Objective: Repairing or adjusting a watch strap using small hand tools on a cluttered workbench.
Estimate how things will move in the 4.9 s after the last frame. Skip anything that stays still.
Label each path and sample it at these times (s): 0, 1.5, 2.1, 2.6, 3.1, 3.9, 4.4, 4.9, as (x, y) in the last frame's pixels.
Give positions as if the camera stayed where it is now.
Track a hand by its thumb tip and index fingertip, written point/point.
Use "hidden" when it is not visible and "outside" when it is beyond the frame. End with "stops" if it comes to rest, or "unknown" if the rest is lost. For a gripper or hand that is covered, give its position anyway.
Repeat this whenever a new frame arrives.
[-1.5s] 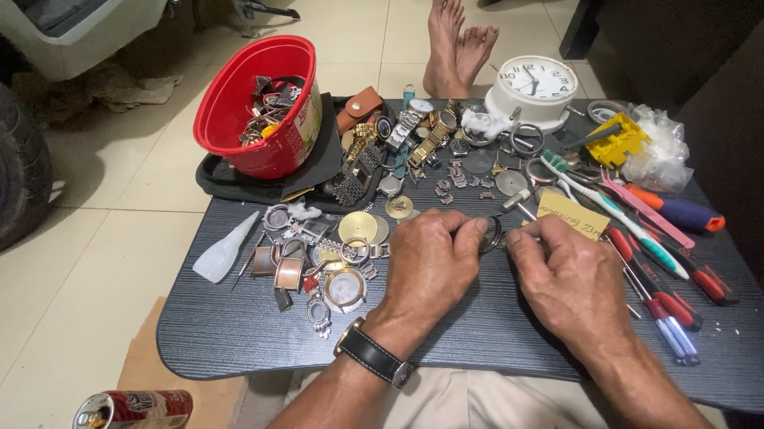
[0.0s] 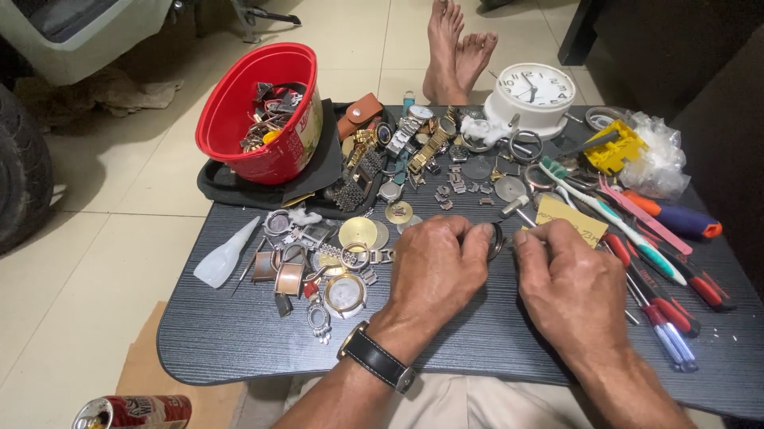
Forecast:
dark round watch case: (494, 241) (488, 238) (479, 236) (485, 234) (484, 233) (484, 238) stops
left hand: (480, 230)/(464, 267) (481, 228)/(477, 211) (466, 226)/(478, 214) (481, 243)/(488, 210) (478, 239)/(487, 209) (478, 239)/(482, 214) stops
right hand: (526, 238)/(531, 249) (513, 247)/(519, 255) (515, 252)/(517, 256) (517, 249)/(518, 257) stops

